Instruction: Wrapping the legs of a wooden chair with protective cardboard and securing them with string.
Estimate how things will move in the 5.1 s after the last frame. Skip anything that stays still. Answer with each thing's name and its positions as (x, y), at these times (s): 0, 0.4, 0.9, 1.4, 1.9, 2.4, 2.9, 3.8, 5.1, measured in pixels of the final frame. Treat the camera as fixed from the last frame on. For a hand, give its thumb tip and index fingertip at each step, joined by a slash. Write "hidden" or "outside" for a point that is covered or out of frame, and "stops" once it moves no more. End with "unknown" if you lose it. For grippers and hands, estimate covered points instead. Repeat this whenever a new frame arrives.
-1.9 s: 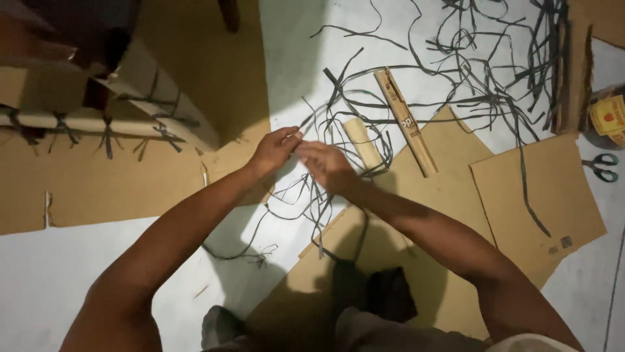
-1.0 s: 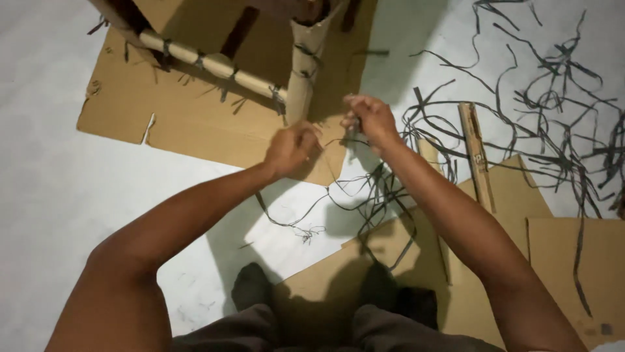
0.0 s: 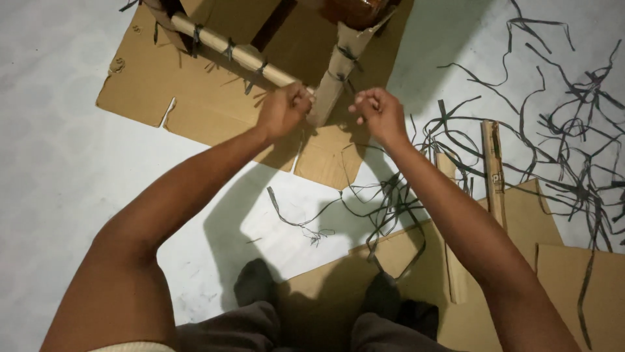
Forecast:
short black string: (348, 88) (334, 110) (335, 112) (326, 110) (329, 108) (330, 104) stops
left hand: (309, 101)/(308, 100) (331, 110)/(331, 112) (338, 118)/(334, 118) (325, 124)/(323, 112) (324, 114)/(326, 117) (327, 103)/(329, 104) (327, 105)/(329, 106) (325, 108)/(320, 106) (332, 118)/(326, 119)
right hand: (359, 100)/(359, 98) (334, 131)/(333, 131) (345, 115)/(343, 112) (329, 110)/(330, 107) (335, 113)/(329, 108) (335, 108)/(334, 106) (337, 107)/(337, 105) (345, 110)/(347, 109) (336, 111)/(339, 110)

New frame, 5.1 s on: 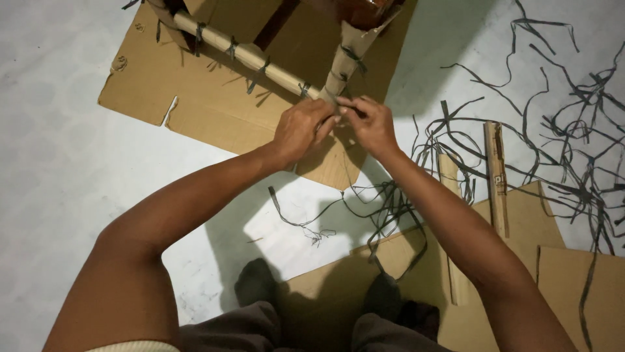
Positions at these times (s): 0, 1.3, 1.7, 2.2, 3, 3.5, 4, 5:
short black string: (336, 103) (335, 99) (337, 98) (335, 98) (313, 99) stops
left hand: (335, 118)/(330, 119) (331, 108)/(334, 105) (338, 108)/(336, 95) (330, 97)/(328, 95) (341, 174)/(343, 172) (371, 214)/(373, 213) (388, 201)/(386, 200) (377, 193)/(385, 181)
right hand: (340, 111)/(342, 110) (342, 107)/(342, 100) (340, 109)/(339, 99) (338, 109)/(341, 105) (356, 171)/(357, 173) (427, 217)/(429, 217) (500, 175)/(496, 171) (490, 140)/(486, 132)

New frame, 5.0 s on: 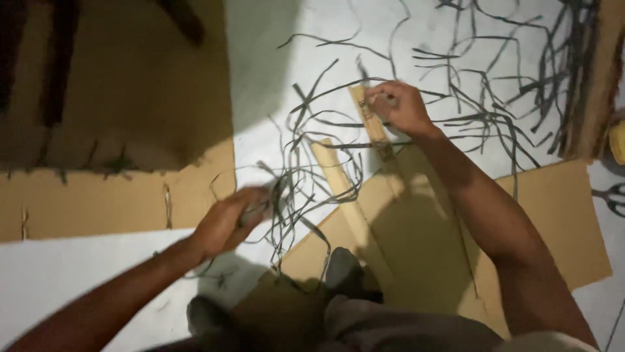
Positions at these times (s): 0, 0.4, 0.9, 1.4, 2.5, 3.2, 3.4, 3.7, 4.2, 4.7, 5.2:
short black string: (367, 82) (276, 180) (204, 196) (238, 109) (191, 165) (186, 179) (188, 184) (182, 174) (191, 174) (180, 176) (186, 169)
left hand: (261, 216)/(267, 198) (266, 189)/(273, 181) (177, 222)/(176, 226) (155, 190)/(157, 177) (164, 173)/(173, 171) (178, 173)/(184, 170) (189, 176)/(194, 173) (190, 181)/(193, 180) (187, 191)/(193, 183) (178, 184)/(190, 182) (181, 168)/(190, 168)
right hand: (373, 103)/(366, 97) (288, 177)/(282, 170) (235, 179)/(232, 178) (226, 107)/(233, 108) (215, 156)/(215, 155) (188, 200)/(194, 201) (189, 202)/(191, 204) (176, 176)/(193, 179) (196, 167)/(197, 165) (189, 182)/(176, 179) (188, 174)/(187, 172)

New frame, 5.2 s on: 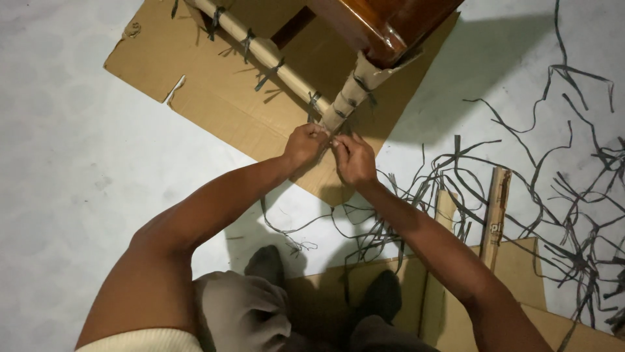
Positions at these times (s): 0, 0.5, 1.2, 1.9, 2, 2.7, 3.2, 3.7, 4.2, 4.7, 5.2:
short black string: (331, 138) (333, 134) (338, 133) (338, 124) (339, 128) (334, 133) (340, 132) (339, 131) (341, 133) (350, 132) (346, 121)
left hand: (328, 136)/(330, 139) (329, 139)/(331, 136) (325, 150)/(321, 147) (317, 149)/(315, 149) (318, 148)/(316, 149) (326, 138)/(329, 142) (330, 138)/(330, 139) (326, 135)/(333, 135) (326, 138)/(330, 134) (332, 140)/(322, 143) (322, 140)/(321, 141)
right hand: (334, 143)/(332, 141) (334, 142)/(330, 141) (349, 137)/(357, 137) (352, 128)/(358, 132) (351, 131)/(357, 137) (333, 142)/(334, 139) (334, 141)/(335, 137) (332, 137)/(336, 134) (334, 143)/(332, 136) (339, 143)/(341, 142) (350, 135)/(357, 139)

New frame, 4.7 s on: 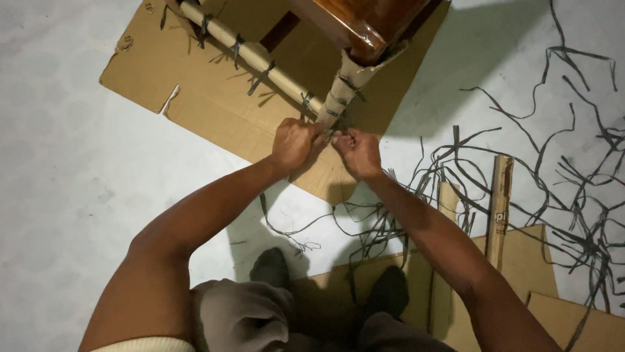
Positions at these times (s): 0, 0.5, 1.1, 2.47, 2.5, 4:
short black string: (330, 131) (331, 120) (359, 108) stops
short black string: hidden hidden hidden (421, 140) (412, 144) (346, 131)
left hand: (326, 139)/(317, 143) (317, 140)/(316, 141) (334, 162)/(333, 163) (394, 159)/(414, 135) (393, 159)/(411, 134) (330, 130)/(325, 131)
right hand: (335, 142)/(338, 141) (347, 133)/(354, 136) (361, 134)/(358, 134) (435, 152)/(430, 150) (425, 155)/(421, 152) (355, 138)/(365, 110)

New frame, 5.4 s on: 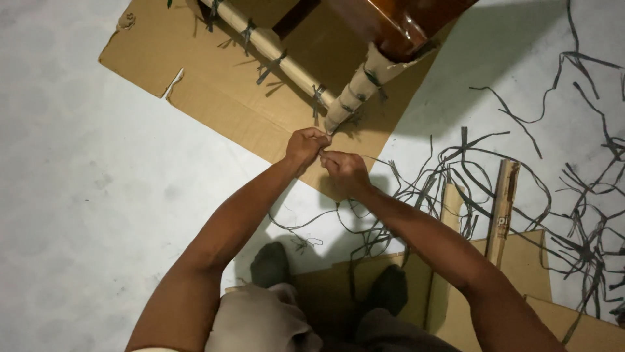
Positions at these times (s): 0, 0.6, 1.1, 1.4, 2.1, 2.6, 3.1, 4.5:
short black string: (325, 147) (335, 145) (333, 140) (333, 135) (336, 127) stops
left hand: (328, 140)/(330, 139) (334, 148)/(335, 142) (334, 145)/(335, 140) (326, 126)/(332, 129) (334, 133)/(337, 127) (332, 138)/(328, 139) (317, 134)/(314, 136) (328, 125)/(331, 127)
right hand: (328, 161)/(322, 160) (335, 136)/(336, 137) (339, 136)/(335, 132) (339, 132)/(337, 131) (341, 132)/(339, 129) (345, 136)/(339, 132) (355, 129)/(361, 137) (335, 133)/(335, 131)

